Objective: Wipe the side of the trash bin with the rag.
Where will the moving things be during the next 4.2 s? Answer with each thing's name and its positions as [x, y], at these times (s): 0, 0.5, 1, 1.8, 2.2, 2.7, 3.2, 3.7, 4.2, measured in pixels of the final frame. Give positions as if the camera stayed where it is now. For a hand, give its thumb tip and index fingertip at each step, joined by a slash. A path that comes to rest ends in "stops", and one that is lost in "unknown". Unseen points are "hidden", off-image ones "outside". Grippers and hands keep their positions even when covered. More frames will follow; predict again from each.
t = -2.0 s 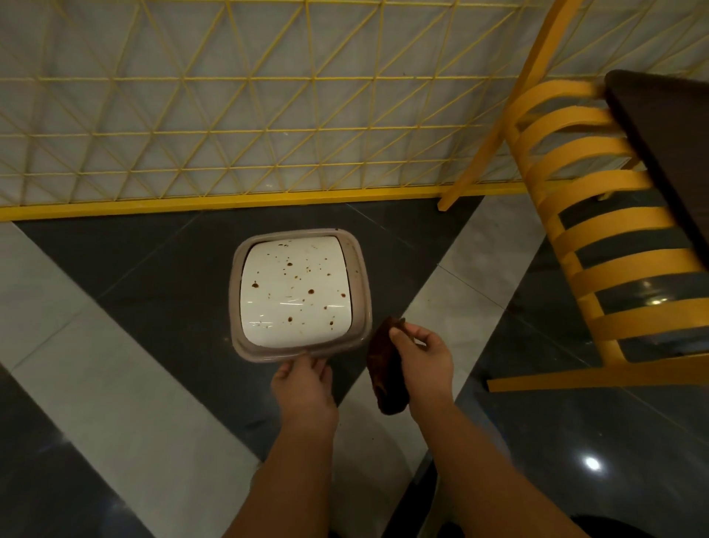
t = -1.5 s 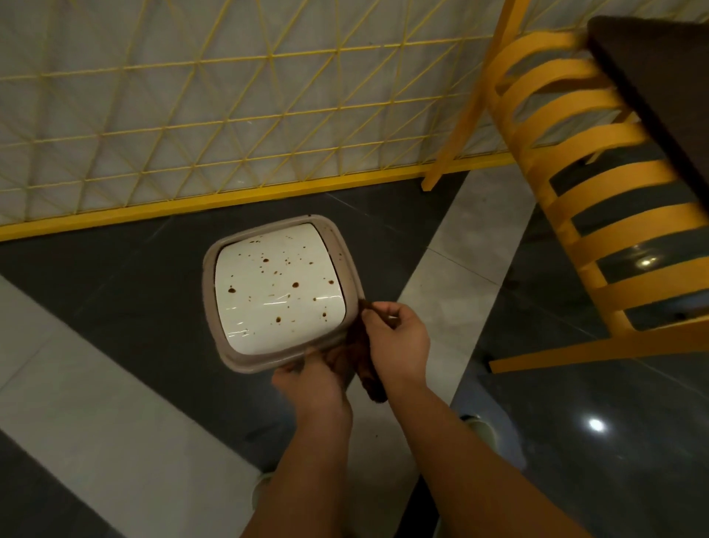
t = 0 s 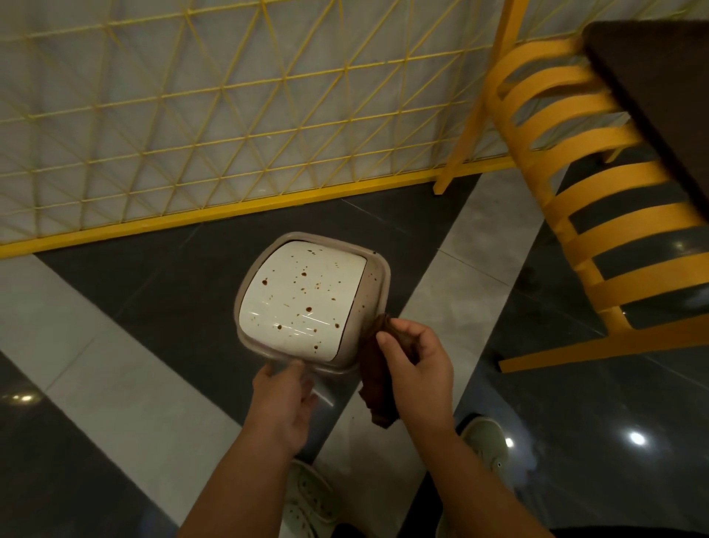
dark brown rag: [379, 373] [366, 364] [361, 381] [364, 388] [373, 364] [374, 357] [373, 370] [342, 412] [354, 397]
left hand: [308, 360]/[289, 352] [324, 367]/[294, 350] [320, 364]/[295, 347] [322, 362]/[300, 351] [342, 368]/[318, 362] [341, 363]/[321, 357] [331, 365]/[317, 359] [320, 370]/[330, 366] [319, 366]/[329, 363]
right hand: [380, 336]/[388, 323] [365, 335]/[365, 316] [360, 346]/[359, 330] [368, 346]/[365, 339] [369, 320]/[374, 321] [373, 315]/[378, 316] [370, 325]/[376, 328] [332, 364]/[342, 362] [346, 349]/[354, 349]

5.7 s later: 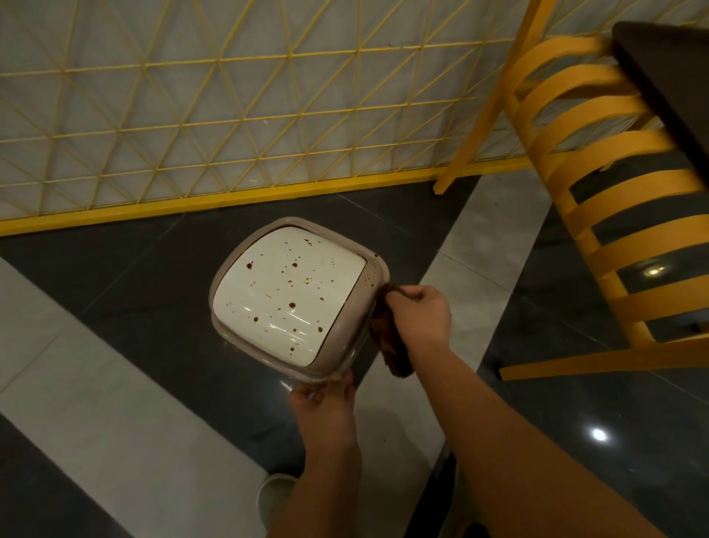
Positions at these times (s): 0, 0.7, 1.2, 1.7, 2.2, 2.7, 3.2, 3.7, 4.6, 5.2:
swing-lid trash bin: [298, 300] [286, 294] [294, 297] [293, 296] [296, 295] [302, 296] [290, 294] [289, 294] [279, 299] [278, 300]
dark brown rag: [389, 333] [392, 369] [344, 350] [345, 347] [380, 349] [379, 362] [362, 373] [366, 371] [376, 392] [352, 388]
left hand: [347, 374]/[331, 369] [321, 361]/[308, 358] [321, 375]/[318, 353] [328, 367]/[323, 348] [332, 359]/[309, 342] [338, 362]/[316, 345] [329, 364]/[315, 345] [327, 362]/[315, 344] [317, 360]/[304, 352] [323, 361]/[294, 356]
right hand: [390, 292]/[397, 290] [402, 323]/[415, 317] [341, 304]/[345, 289] [345, 299]/[345, 285] [385, 299]/[383, 292] [380, 313]/[375, 310] [354, 323]/[357, 334] [347, 328]/[351, 333] [380, 346]/[394, 345] [353, 338]/[351, 330]

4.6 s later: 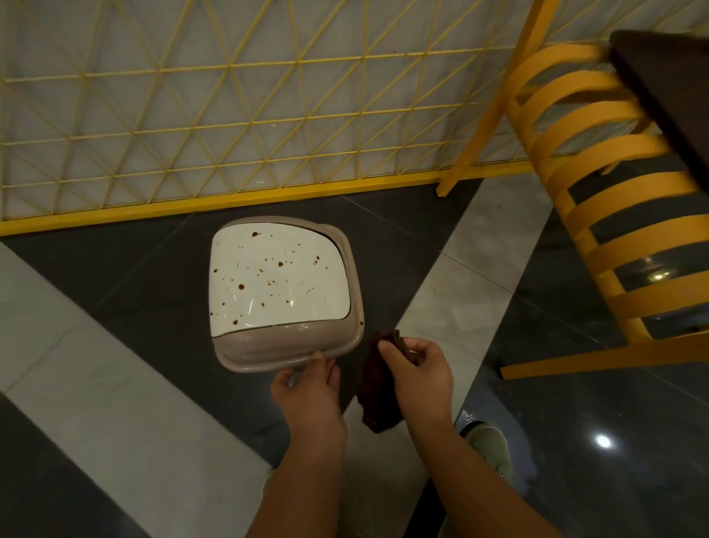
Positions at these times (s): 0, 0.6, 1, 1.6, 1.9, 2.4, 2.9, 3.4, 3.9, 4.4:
swing-lid trash bin: [286, 294] [285, 295] [285, 295] [310, 293] [300, 288] [302, 288] [301, 281] [321, 286] [321, 283] [336, 294]
dark brown rag: [379, 384] [356, 380] [364, 373] [375, 381] [376, 371] [383, 365] [392, 339] [372, 380] [354, 415] [429, 333]
left hand: [323, 353]/[310, 346] [328, 354]/[300, 349] [328, 352]/[299, 346] [330, 370]/[311, 356] [335, 357]/[317, 343] [336, 354]/[312, 343] [317, 349]/[294, 343] [315, 351]/[283, 337] [307, 351]/[281, 328] [280, 336]/[270, 315]
right hand: [383, 340]/[397, 340] [357, 332]/[355, 324] [360, 324]/[357, 319] [377, 331]/[378, 332] [377, 320]/[376, 320] [382, 317]/[380, 313] [393, 296]/[401, 288] [375, 337]/[374, 328] [348, 373]/[342, 365] [438, 295]/[440, 282]

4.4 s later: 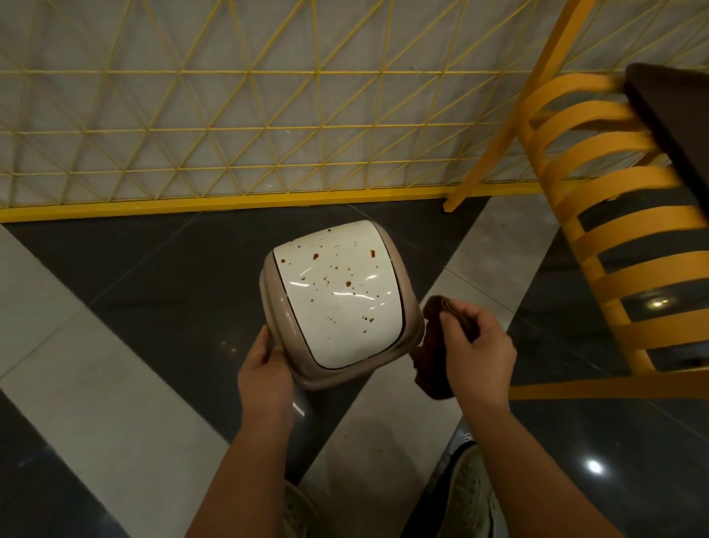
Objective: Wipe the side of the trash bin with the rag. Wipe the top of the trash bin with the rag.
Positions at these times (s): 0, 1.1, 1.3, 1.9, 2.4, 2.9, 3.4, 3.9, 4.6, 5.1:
swing-lid trash bin: [340, 304] [350, 304] [349, 302] [350, 301] stops
dark brown rag: [433, 351] [422, 358] [422, 354] [412, 288] [402, 305] [398, 327] [403, 311] [383, 306] [351, 330] [372, 330]
left hand: [281, 343]/[273, 321] [318, 321]/[292, 274] [333, 316]/[295, 260] [335, 325]/[301, 261] [339, 327]/[312, 263] [330, 321]/[312, 259] [337, 330]/[316, 264] [343, 332]/[303, 250] [329, 329]/[305, 252] [330, 331]/[305, 251]
right hand: [444, 312]/[447, 300] [428, 321]/[434, 301] [427, 317]/[430, 299] [406, 254]/[402, 236] [392, 266]/[386, 251] [388, 282]/[386, 265] [403, 261]/[402, 248] [378, 258]/[379, 241] [336, 277]/[332, 263] [359, 279]/[352, 262]

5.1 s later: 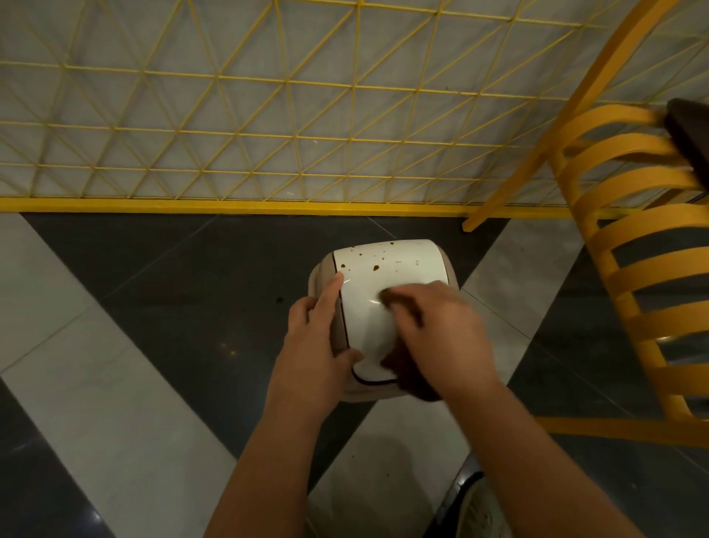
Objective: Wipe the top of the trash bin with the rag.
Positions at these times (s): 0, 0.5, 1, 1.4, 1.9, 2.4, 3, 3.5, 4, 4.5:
swing-lid trash bin: [383, 318] [385, 319] [388, 318] [395, 320] [403, 333] [400, 332] stops
dark brown rag: [403, 355] [424, 342] [444, 337] [442, 342] [450, 364] [431, 347] [412, 352] [443, 334] [356, 335] [390, 344]
left hand: [357, 352]/[338, 267] [360, 352]/[340, 266] [366, 350]/[344, 265] [383, 357]/[356, 277] [400, 348]/[350, 271] [395, 346]/[346, 269] [396, 344]/[343, 269] [394, 348]/[343, 268] [362, 330]/[340, 271] [385, 338]/[340, 269]
right hand: [393, 301]/[385, 282] [418, 293]/[412, 276] [447, 292]/[447, 275] [452, 293]/[452, 277] [461, 321]/[460, 301] [432, 298]/[430, 279] [402, 301]/[392, 283] [431, 282]/[425, 267] [352, 353]/[344, 297] [375, 318]/[371, 267]

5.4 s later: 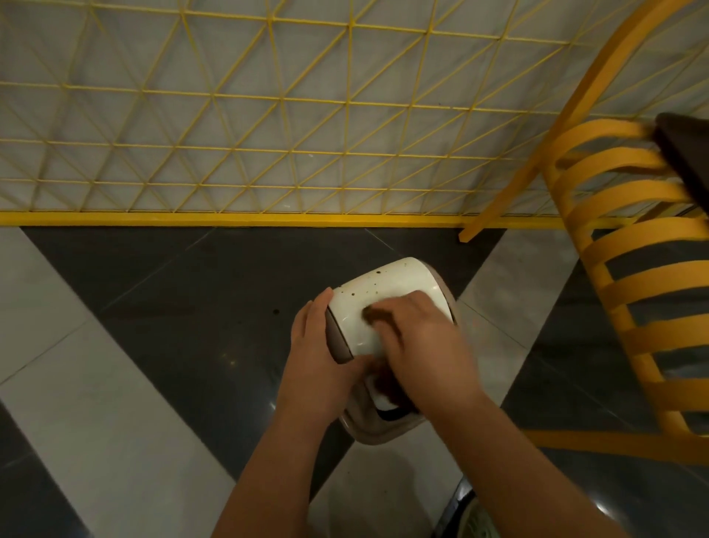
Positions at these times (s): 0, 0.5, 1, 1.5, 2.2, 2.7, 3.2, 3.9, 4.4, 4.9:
swing-lid trash bin: [385, 346] [392, 347] [358, 382] [347, 397] [341, 392] [336, 391] [337, 390] [332, 391] [337, 390] [322, 393]
dark brown rag: [385, 372] [470, 344] [458, 419] [459, 411] [428, 406] [419, 388] [423, 395] [388, 381] [434, 386] [417, 454]
left hand: [377, 352]/[331, 282] [376, 360]/[326, 276] [349, 335]/[305, 272] [406, 369]/[313, 298] [390, 390]/[329, 290] [385, 392]/[332, 289] [386, 394]/[336, 287] [386, 393]/[337, 287] [378, 393]/[332, 275] [362, 403]/[316, 292]
right hand: [373, 334]/[365, 297] [454, 287]/[449, 288] [445, 360]/[438, 357] [446, 356]/[441, 344] [399, 342]/[385, 334] [403, 321]/[392, 320] [413, 337]/[400, 328] [385, 364]/[371, 352] [424, 337]/[411, 325] [398, 407]/[386, 399]

